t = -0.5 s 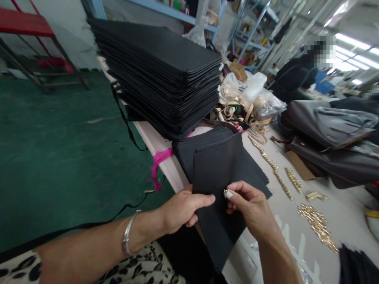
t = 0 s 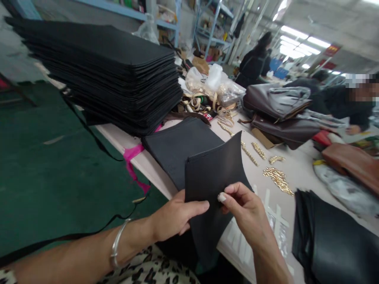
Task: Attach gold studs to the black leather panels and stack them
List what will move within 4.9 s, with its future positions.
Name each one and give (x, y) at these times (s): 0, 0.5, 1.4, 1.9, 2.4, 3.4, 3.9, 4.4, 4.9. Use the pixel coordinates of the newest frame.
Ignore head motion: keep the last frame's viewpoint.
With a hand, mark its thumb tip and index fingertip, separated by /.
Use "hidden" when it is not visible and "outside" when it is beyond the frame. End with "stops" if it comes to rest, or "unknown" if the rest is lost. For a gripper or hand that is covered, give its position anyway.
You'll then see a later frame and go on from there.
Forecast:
black leather panel: (214, 193) (251, 227) (245, 219) (247, 223) (249, 221) (247, 217) (247, 217) (247, 219) (247, 215)
gold stud cap: hidden hidden hidden (268, 179) (245, 226) stops
right hand: (219, 193)/(224, 195) (280, 227)/(274, 222) (265, 172)/(261, 171) (271, 184)/(267, 181) (249, 229)/(245, 229) (246, 227)/(245, 227) (247, 226)/(243, 230) (243, 226)/(247, 227) (246, 226)/(244, 231)

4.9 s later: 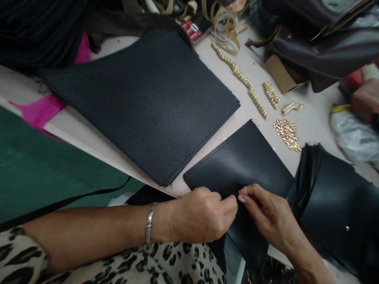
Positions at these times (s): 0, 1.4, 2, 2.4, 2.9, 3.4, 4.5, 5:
black leather panel: (244, 181) (239, 176) (238, 176) (238, 175) (239, 175) (239, 174) (241, 184) (258, 204)
gold stud cap: (239, 196) (238, 197) (237, 196) (238, 197) (238, 197) (238, 197) (238, 195) (248, 201)
left hand: (228, 220)/(233, 209) (231, 218)/(236, 208) (231, 217)/(236, 209) (231, 217)/(235, 208) (230, 218)/(234, 210) (230, 218)/(234, 209) (226, 219)/(232, 212) (223, 225)/(235, 220)
right hand: (244, 198)/(240, 201) (241, 197)/(242, 203) (244, 200)/(240, 198) (244, 202)/(241, 199) (242, 200)/(242, 200) (241, 197)/(242, 202) (245, 190)/(247, 190) (294, 211)/(289, 193)

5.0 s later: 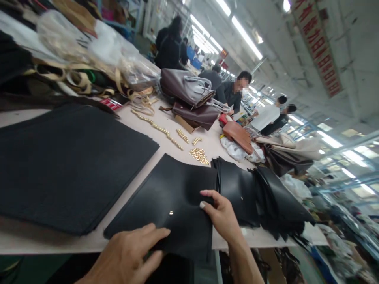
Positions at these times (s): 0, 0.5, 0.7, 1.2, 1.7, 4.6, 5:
black leather panel: (169, 207) (213, 192) (226, 187) stops
gold stud cap: (171, 212) (225, 206) (241, 204) stops
small gold stud post: hidden (156, 235) (153, 236) (125, 204) (98, 174) hidden hidden
left hand: (158, 247)/(169, 236) (157, 243)/(168, 213) (155, 245)/(162, 206) outside/(155, 232) outside unknown

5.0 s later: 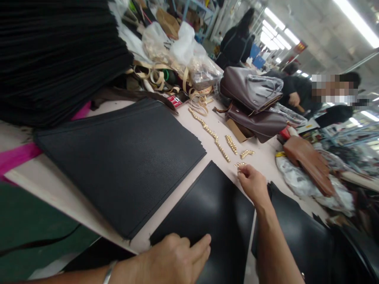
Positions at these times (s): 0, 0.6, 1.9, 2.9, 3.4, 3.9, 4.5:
black leather panel: hidden (212, 226) (211, 226) (207, 220) (208, 219) (274, 234) (286, 239)
stack of studded black leather panels: (291, 243) (291, 243) (291, 243) (291, 243) (291, 243) (292, 252) (293, 259)
gold stud cap: (239, 170) (212, 240) (211, 242) (210, 243) (210, 236) (278, 248) (299, 255)
right hand: (240, 173)/(237, 169) (218, 243)/(215, 240) (214, 240)/(212, 234) (213, 241)/(215, 239) (244, 236)/(251, 224) (330, 256)/(329, 237) (319, 255)/(316, 248)

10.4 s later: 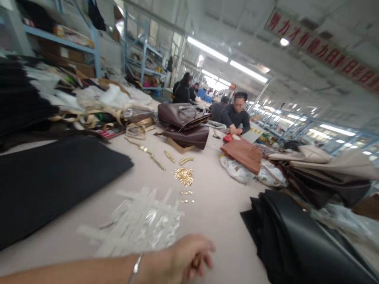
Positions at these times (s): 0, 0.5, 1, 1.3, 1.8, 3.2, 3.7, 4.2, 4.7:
black leather panel: (56, 181) (56, 181) (56, 181) (56, 181) (56, 181) (56, 181) (56, 181) (15, 230) (27, 213)
small gold stud post: hidden (88, 239) (52, 231) (60, 235) (56, 232) (52, 207) (47, 181) (7, 211) (8, 213)
left hand: (218, 243)/(213, 252) (82, 236)/(120, 211) (42, 232)/(74, 211) (51, 238)/(68, 229) (50, 242)/(72, 229) outside outside outside outside

